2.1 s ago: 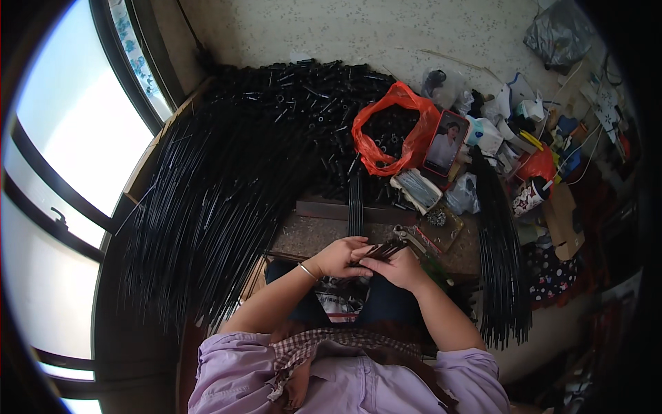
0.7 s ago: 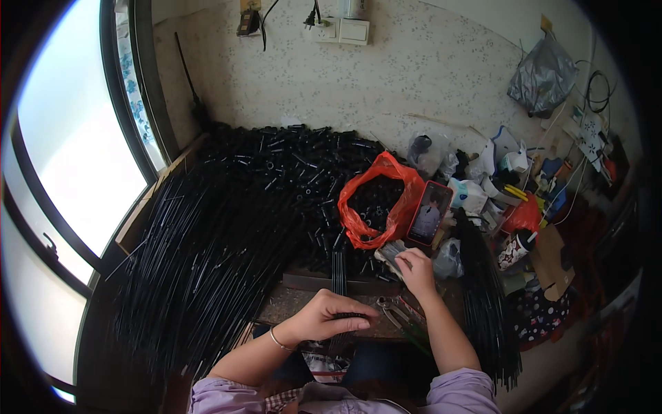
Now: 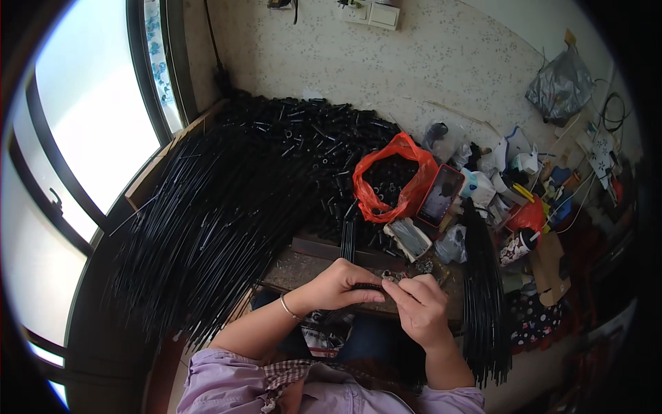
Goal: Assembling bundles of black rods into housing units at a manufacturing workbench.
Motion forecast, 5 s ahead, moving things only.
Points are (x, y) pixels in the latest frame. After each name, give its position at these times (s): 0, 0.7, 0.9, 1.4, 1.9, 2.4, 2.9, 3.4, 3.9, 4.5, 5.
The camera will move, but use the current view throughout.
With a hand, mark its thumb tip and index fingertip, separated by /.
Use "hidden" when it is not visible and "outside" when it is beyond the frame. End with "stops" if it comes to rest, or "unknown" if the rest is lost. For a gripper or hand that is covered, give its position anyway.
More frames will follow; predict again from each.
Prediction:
bundle of black rods: (348, 256) (347, 257) (349, 258) (348, 291) (339, 290) (338, 294) (339, 294) (339, 295) (340, 294) (341, 290) (340, 296)
thin metal wire: hidden hidden hidden hidden (404, 235) (358, 245) (354, 245) (362, 246) (357, 247) stops
thin metal wire: hidden hidden hidden hidden hidden hidden hidden hidden hidden (405, 238) (381, 240)
left hand: (379, 300)/(382, 288) (378, 304)/(382, 291) (382, 306)/(385, 291) (344, 309)/(361, 274) (328, 319)/(347, 294) (329, 321)/(347, 293) (329, 323)/(346, 293) (332, 330)/(346, 294) (328, 326)/(348, 294) (328, 322)/(349, 293) (329, 332)/(347, 299)
right hand: (397, 296)/(388, 284) (392, 288)/(391, 283) (385, 291)/(384, 279) (348, 357)/(340, 348) (407, 242)/(408, 240) (370, 254)/(367, 251) (368, 255)/(362, 251) (382, 256)/(379, 251) (376, 258)/(373, 256) (408, 242)/(410, 242) (389, 245)/(386, 242)

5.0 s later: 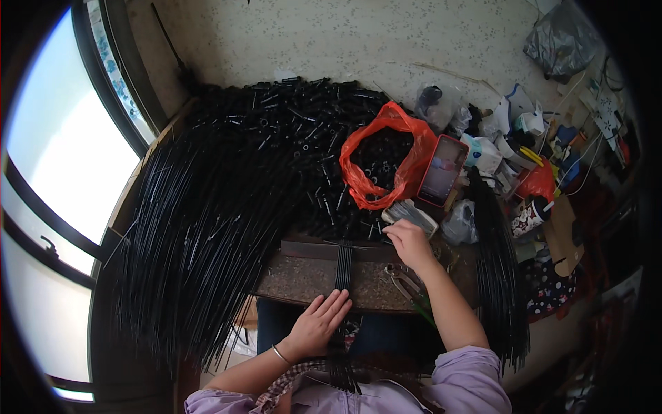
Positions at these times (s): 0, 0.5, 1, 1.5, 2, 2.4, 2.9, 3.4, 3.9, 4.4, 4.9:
bundle of black rods: (341, 298) (342, 300) (342, 298) (343, 297) (343, 299) (343, 300) (342, 300) (343, 299) (344, 283) (391, 383) (349, 295)
thin metal wire: (381, 230) (359, 244) (361, 245) (361, 247) (354, 245) (361, 245) (358, 245) (350, 244) hidden hidden hidden
right hand: (390, 235)/(386, 231) (385, 247)/(381, 246) (386, 249)/(382, 246) (386, 253)/(381, 250) (379, 246)/(371, 245) (390, 251)/(383, 245) (390, 250)/(381, 247) (376, 247)/(369, 245) (366, 344)/(336, 309) outside (384, 283)/(357, 281)

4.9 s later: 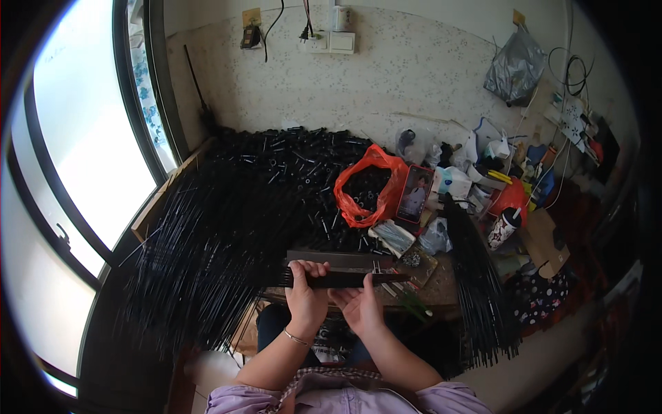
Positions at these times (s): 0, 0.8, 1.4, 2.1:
bundle of black rods: (341, 279) (338, 311) (349, 322) (344, 329)
left hand: (290, 262)/(307, 270) (346, 282)/(353, 279) (340, 240)/(335, 231) (304, 243)/(303, 240)
right hand: (369, 275)/(348, 275) (342, 303)/(329, 300) (357, 295)/(349, 296) (352, 297)/(349, 297)

